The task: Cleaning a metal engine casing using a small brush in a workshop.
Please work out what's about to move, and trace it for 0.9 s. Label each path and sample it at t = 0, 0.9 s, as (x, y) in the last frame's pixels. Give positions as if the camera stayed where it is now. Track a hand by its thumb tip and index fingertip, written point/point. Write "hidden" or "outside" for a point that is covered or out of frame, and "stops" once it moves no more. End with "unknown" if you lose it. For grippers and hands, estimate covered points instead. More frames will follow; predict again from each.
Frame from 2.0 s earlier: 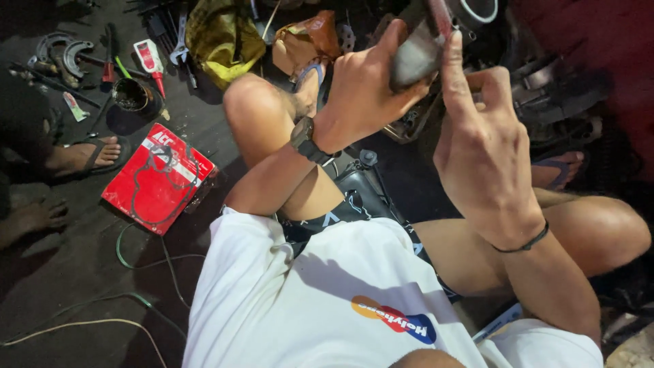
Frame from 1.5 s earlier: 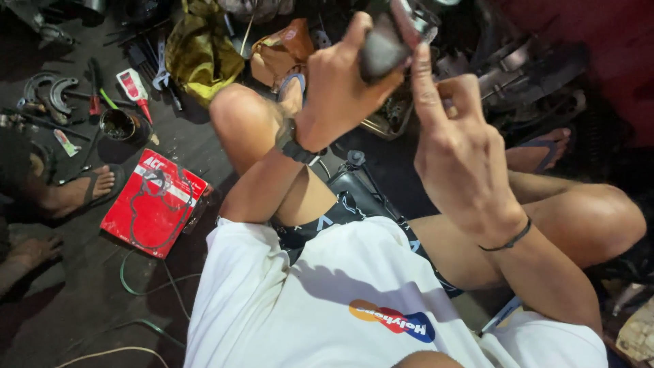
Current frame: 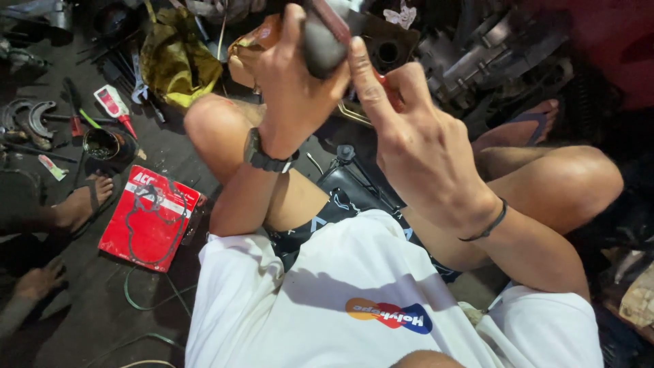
grey metal engine casing: (327, 36) (308, 31)
small red-handled brush: (342, 33) (301, 17)
left hand: (354, 58)/(313, 16) (332, 70)/(279, 25)
right hand: (386, 104)/(355, 41) (377, 92)/(312, 22)

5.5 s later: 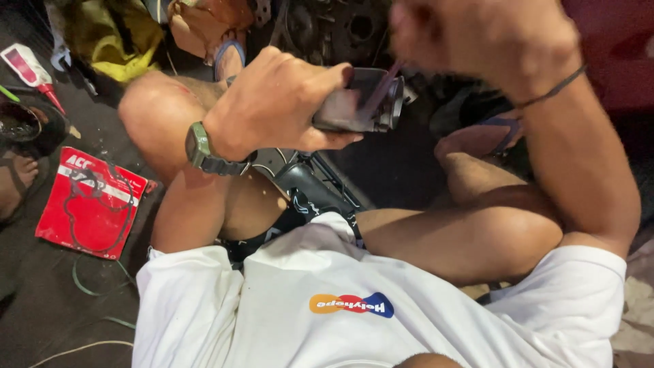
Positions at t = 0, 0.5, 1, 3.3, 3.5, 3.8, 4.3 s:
grey metal engine casing: (353, 100) (348, 97) (347, 101) (339, 85) (340, 89) (340, 90) (335, 99)
small red-handled brush: (386, 82) (387, 82) (387, 90) hidden (367, 73) (380, 63) (363, 96)
left hand: (350, 129)/(333, 81) (348, 128)/(327, 82) (347, 131)/(325, 85) (338, 119)/(315, 75) (343, 123)/(322, 73) (341, 123)/(319, 77) (339, 125)/(322, 82)

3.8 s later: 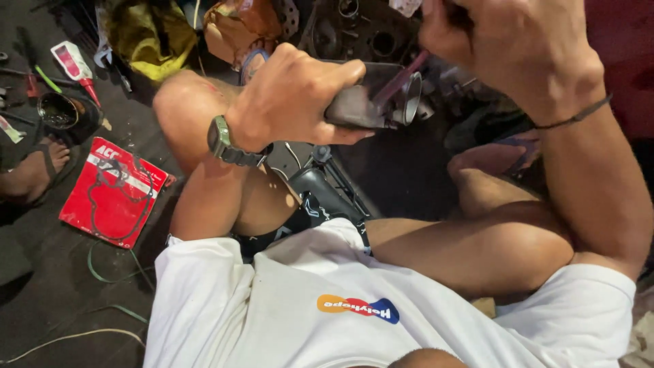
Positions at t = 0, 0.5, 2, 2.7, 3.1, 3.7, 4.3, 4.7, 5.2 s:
grey metal engine casing: (366, 96) (361, 103) (306, 8) (316, 9) (320, 3) (336, 11) (361, 28) (377, 22) (393, 4)
small red-handled brush: (407, 74) (387, 103) hidden outside outside outside outside (457, 22) (483, 19)
left hand: (363, 128)/(348, 81) (362, 129)/(350, 87) (340, 19)/outside (342, 21)/outside (348, 22)/outside (361, 34)/outside (374, 67)/(352, 25) (359, 50)/outside (272, 42)/outside
right hand: (428, 10)/(451, 26) (401, 29)/(435, 48) outside (379, 61)/outside (390, 53)/outside outside outside outside outside

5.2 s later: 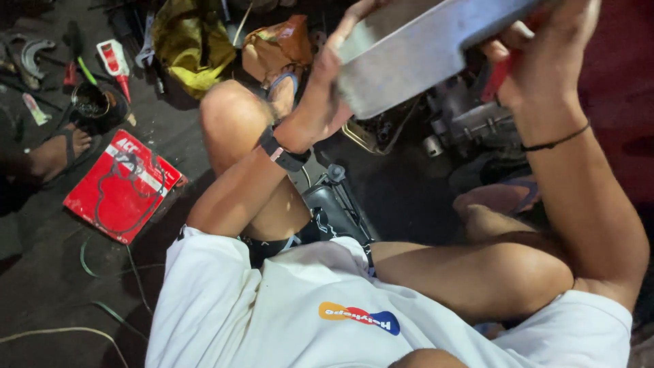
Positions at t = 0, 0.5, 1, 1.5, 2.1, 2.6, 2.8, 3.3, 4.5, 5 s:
grey metal engine casing: (429, 46) (378, 43) (373, 57) (369, 42) (367, 46) (367, 44) (366, 48) (360, 45) (363, 52) (364, 53)
small red-handled brush: (501, 70) (549, 43) (434, 54) (411, 82) (485, 9) (427, 82) (442, 39) hidden hidden (433, 56)
left hand: (328, 61)/(378, 3) (327, 51)/(352, 21) (336, 67)/(359, 29) (319, 54)/(350, 22) (324, 68)/(344, 19) (320, 62)/(325, 54) (323, 65)/(339, 22) (319, 65)/(318, 55) (318, 74)/(335, 29) (318, 77)/(339, 26)
right hand: outside (534, 1)/(522, 18) (430, 65)/(410, 36) (408, 87)/(382, 61) (484, 39)/outside (413, 85)/(389, 61) (451, 59)/(422, 22) (492, 47)/outside (475, 26)/outside (434, 73)/(406, 44)

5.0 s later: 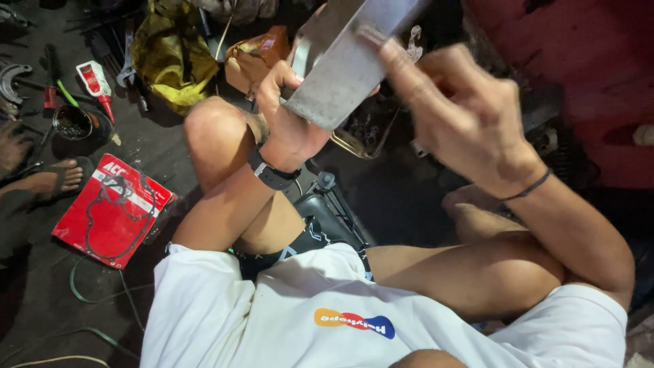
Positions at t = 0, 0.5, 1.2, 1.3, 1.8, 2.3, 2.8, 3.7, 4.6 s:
small red-handled brush: (411, 59) (398, 97) (384, 103) (403, 75) (425, 51) (379, 108) (422, 66) (388, 101) (421, 71)
left hand: (303, 85)/(319, 34) (304, 83)/(297, 88) (302, 81)/(293, 94) (303, 83)/(304, 78) (309, 81)/(305, 79) (304, 78)/(294, 93) (309, 78)/(298, 89) (305, 79)/(307, 77) (308, 78)/(304, 80)
right hand: (414, 75)/(383, 49) (391, 100)/(363, 85) (393, 112)/(352, 91) (400, 81)/(372, 66) (425, 60)/(399, 32) (386, 122)/(347, 99) (422, 74)/(392, 51) (391, 110)/(355, 91) (419, 73)/(389, 49)

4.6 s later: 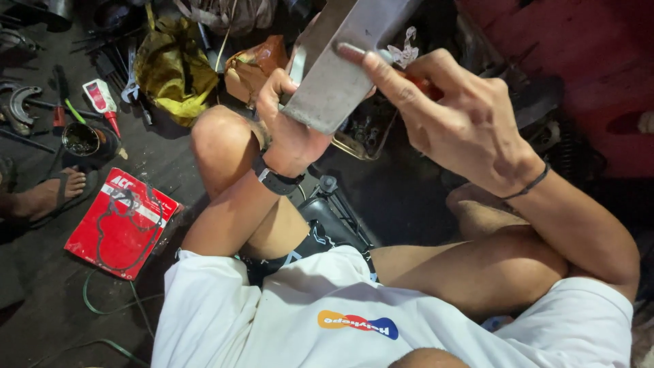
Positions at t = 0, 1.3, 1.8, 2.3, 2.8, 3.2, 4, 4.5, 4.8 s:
small red-handled brush: (401, 75) (357, 119) (388, 78) (437, 44) (405, 73) (390, 92) (378, 94) (367, 104) (386, 81)
left hand: (297, 88)/(293, 91) (298, 90)/(287, 104) (298, 91)/(287, 103) (287, 92)/(316, 50) (299, 96)/(300, 87) (301, 93)/(290, 108) (292, 91)/(284, 102) (290, 90)/(282, 105) (292, 95)/(295, 85)
right hand: (401, 76)/(367, 56) (366, 133)/(326, 115) (380, 86)/(356, 71) (440, 56)/(399, 12) (401, 79)/(371, 59) (391, 95)/(355, 76) (374, 99)/(346, 84) (374, 110)/(337, 95) (385, 88)/(354, 73)

